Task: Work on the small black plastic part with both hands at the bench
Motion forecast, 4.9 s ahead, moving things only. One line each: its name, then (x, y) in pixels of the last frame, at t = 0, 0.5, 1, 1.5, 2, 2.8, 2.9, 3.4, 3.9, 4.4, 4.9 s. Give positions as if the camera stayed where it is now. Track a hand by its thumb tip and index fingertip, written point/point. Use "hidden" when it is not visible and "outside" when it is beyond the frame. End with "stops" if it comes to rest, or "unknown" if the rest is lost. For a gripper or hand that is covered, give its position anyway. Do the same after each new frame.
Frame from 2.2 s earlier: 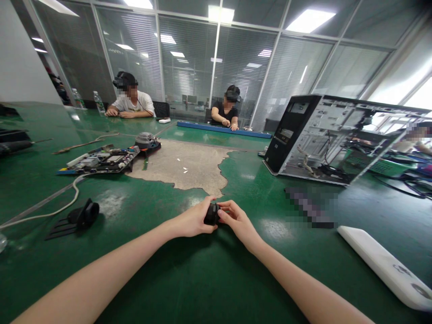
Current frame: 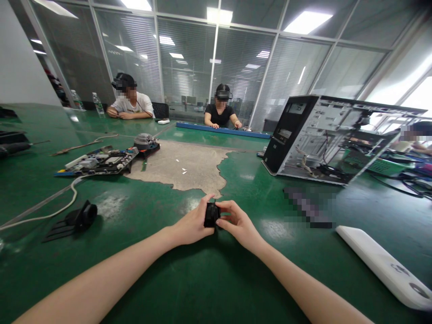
left hand: (210, 228)/(215, 195) (210, 230)/(217, 198) (219, 229)/(222, 201) (216, 230)/(219, 199) stops

